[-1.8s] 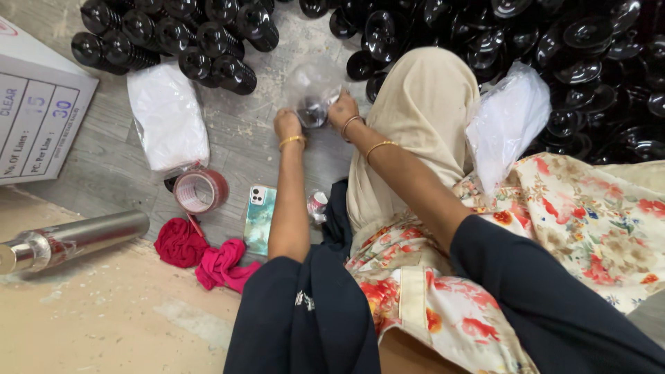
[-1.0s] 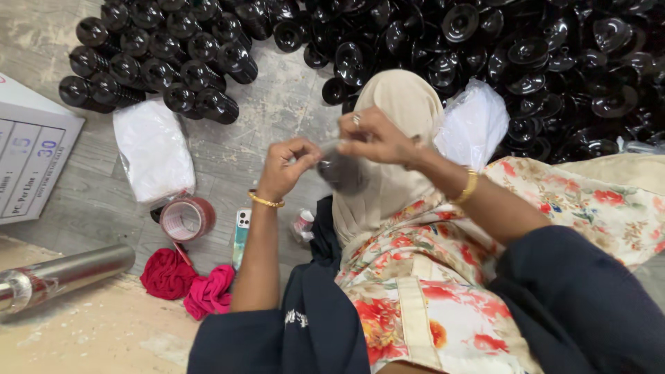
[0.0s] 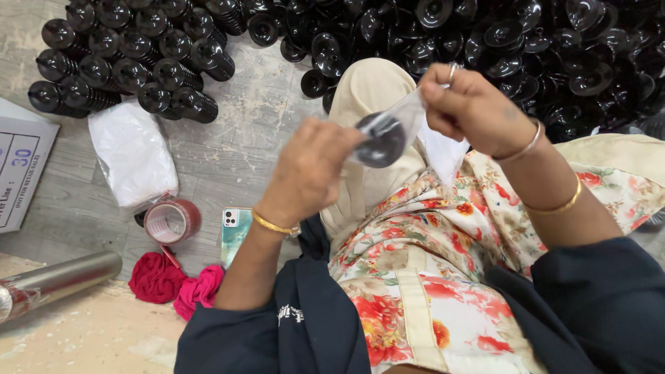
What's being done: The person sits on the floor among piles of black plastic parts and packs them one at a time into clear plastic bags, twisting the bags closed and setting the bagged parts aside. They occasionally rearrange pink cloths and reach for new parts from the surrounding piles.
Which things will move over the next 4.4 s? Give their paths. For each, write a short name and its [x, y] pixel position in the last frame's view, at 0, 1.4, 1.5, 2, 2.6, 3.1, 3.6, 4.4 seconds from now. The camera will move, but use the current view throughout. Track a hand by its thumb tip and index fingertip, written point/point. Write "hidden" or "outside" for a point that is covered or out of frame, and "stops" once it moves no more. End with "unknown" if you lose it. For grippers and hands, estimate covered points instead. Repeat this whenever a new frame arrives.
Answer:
stack of black plastic parts: [379, 140] [391, 115] [390, 118] [385, 130] [383, 136] [383, 153] [386, 172] [381, 171]
clear plastic bag: [387, 132] [391, 115] [390, 117] [385, 127] [383, 134] [383, 151] [386, 171] [381, 169]
left hand: [342, 160]/[358, 138] [385, 145]/[389, 136] [386, 145]/[389, 135] [375, 153]/[385, 135] [386, 164]/[395, 153] [385, 142]/[380, 140] [379, 151]/[390, 145] [374, 147]/[372, 138]
right hand: [423, 87]/[425, 103] [401, 129]/[398, 117] [401, 129]/[394, 110] [399, 138]/[395, 112] [400, 122]/[405, 123] [392, 135]/[394, 139] [396, 154]/[394, 123] [385, 143]/[392, 128]

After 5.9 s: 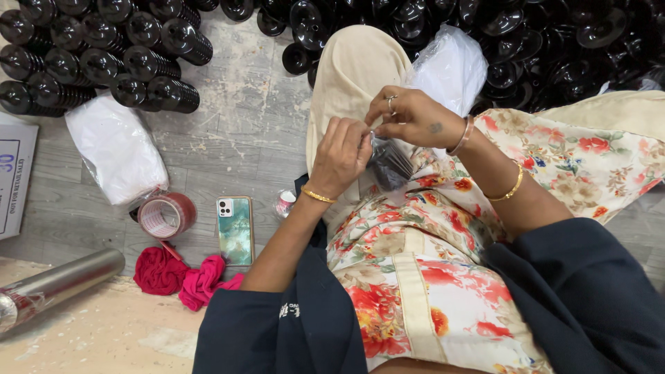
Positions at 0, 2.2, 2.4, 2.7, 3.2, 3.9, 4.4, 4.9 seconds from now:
pack of clear plastic bags: [448, 75] [448, 75] [448, 75] [448, 75] [448, 75] [448, 75] [454, 85] [457, 88]
left hand: [366, 135]/[364, 128] outside [12, 60]/outside [229, 73]/[211, 49] [241, 81]/[227, 59] [335, 103]/[336, 85] [398, 132]/[415, 116] [395, 134]/[403, 130]
right hand: [382, 130]/[373, 123] [505, 258]/[475, 239] [518, 281]/[485, 267] [501, 288]/[475, 272] [444, 211]/[442, 232] [443, 250]/[435, 239] [433, 148]/[447, 132] [453, 119]/[456, 105]

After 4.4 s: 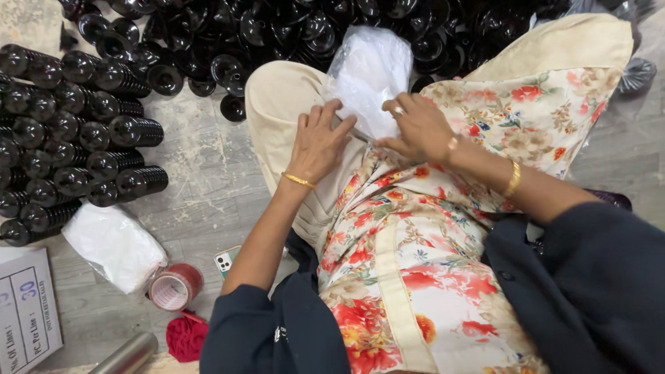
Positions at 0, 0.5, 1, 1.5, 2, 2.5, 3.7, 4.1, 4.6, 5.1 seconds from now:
stack of black plastic parts: [142, 181] [142, 181] [142, 181] [142, 181] [142, 181] [142, 181] [142, 181] [142, 181] [133, 177] [210, 162]
clear plastic bag: hidden hidden hidden hidden [397, 118] [332, 114] [306, 132] [309, 115] [282, 117] [260, 143]
left hand: [345, 140]/[352, 120] [344, 141]/[349, 135] [348, 142]/[350, 135] [349, 141]/[348, 137] [369, 150]/[324, 88] [331, 115]/[321, 102] [293, 107]/[291, 115] [286, 117]/[280, 131] [145, 172]/[109, 175] [225, 160]/[198, 152]
right hand: [384, 141]/[391, 121] [388, 110]/[385, 95] [366, 120]/[368, 110] [359, 115]/[364, 104] [398, 111]/[391, 109] [364, 95]/[345, 88] [317, 108]/[313, 115] [316, 92]/[310, 88] [274, 94]/[273, 81] [246, 104]/[248, 88]

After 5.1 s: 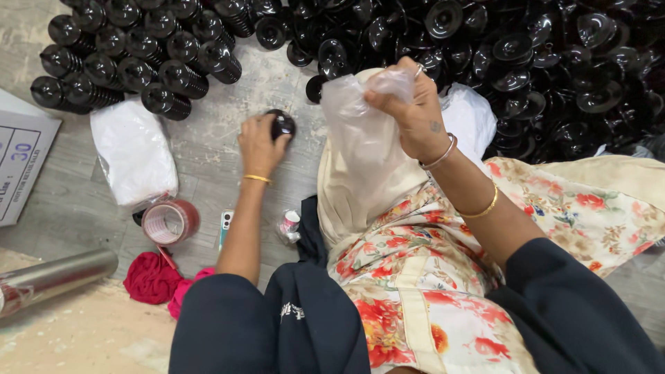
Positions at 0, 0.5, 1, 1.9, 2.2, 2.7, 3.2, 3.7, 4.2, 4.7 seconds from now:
clear plastic bag: [362, 135] [360, 129] [351, 143] [353, 149] [351, 147] [356, 168] [365, 173] [361, 174] [353, 189] [342, 199]
left hand: [286, 131]/[268, 111] [341, 111]/[333, 111] [344, 116]/[333, 120] [357, 127]/[347, 116] [334, 128]/[341, 131] [335, 116]/[335, 118] [324, 124]/[333, 122] [314, 141]/[304, 123] [312, 159]/[313, 135] [310, 179]/[312, 178]
right hand: [371, 98]/[381, 86] [361, 103]/[374, 90] [355, 109]/[374, 98] [373, 92]/[371, 102] [370, 94]/[367, 106] [357, 116]/[364, 105] [365, 102]/[369, 105] [377, 108]/[376, 122] [356, 168]/[363, 174] [369, 182]/[391, 178]

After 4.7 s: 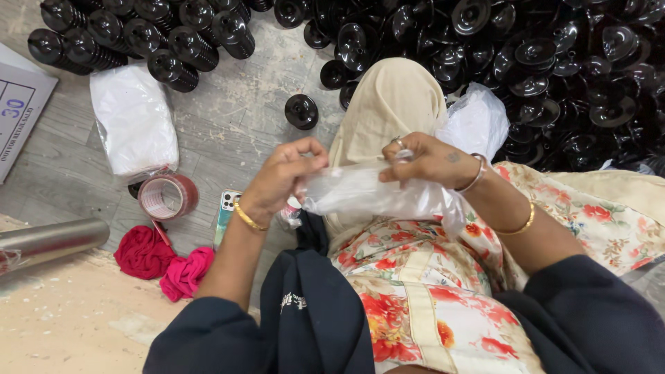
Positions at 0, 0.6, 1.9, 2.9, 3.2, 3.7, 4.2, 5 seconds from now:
stack of black plastic parts: [301, 111] [301, 111] [363, 145] [534, 170] [493, 178] [506, 198] [517, 184] [508, 189]
clear plastic bag: [353, 189] [304, 116] [353, 126] [476, 136] [460, 151] [460, 165] [469, 153] [462, 156]
clear plastic bag: [431, 205] [391, 119] [419, 134] [560, 199] [531, 214] [506, 234] [516, 229] [553, 175]
left hand: [323, 166]/[324, 165] [281, 102]/[277, 98] [314, 107]/[313, 106] [426, 152]/[458, 136] [466, 211]/[477, 210] [450, 155]/[472, 147] [446, 172]/[466, 160] [451, 177]/[470, 162]
right hand: [383, 174]/[406, 172] [325, 88]/[323, 73] [358, 60]/[364, 79] [539, 111]/[534, 122] [478, 129]/[467, 138] [470, 164]/[463, 169] [467, 180]/[471, 170] [466, 167]/[475, 139]

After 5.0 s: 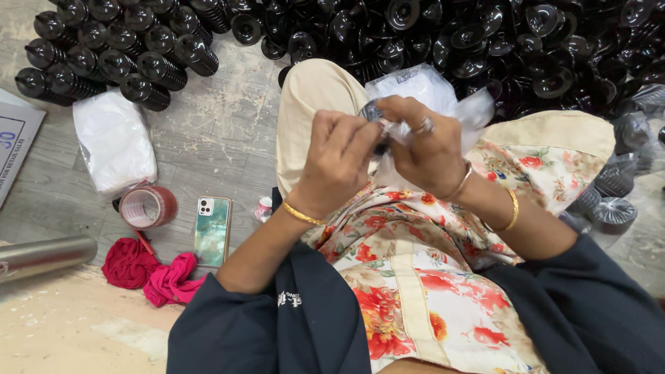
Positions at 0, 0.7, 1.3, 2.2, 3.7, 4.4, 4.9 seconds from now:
stack of black plastic parts: [375, 125] [366, 140] [368, 131] [353, 170] [333, 135] hidden hidden
clear plastic bag: [375, 121] [366, 136] [368, 129] [354, 167] [335, 134] hidden hidden
clear plastic bag: [457, 127] [407, 177] [419, 178] [410, 170] [375, 173] [365, 139] [340, 139]
left hand: [370, 142]/[376, 122] [359, 141]/[362, 126] [368, 164]/[374, 150] [345, 150]/[358, 137] [318, 150]/[324, 136] unknown
right hand: [387, 133]/[382, 104] [376, 135]/[374, 124] [375, 122]/[379, 126] [366, 146]/[364, 119] [350, 132]/[349, 122] [370, 107]/[363, 89] [333, 99]/[333, 92]

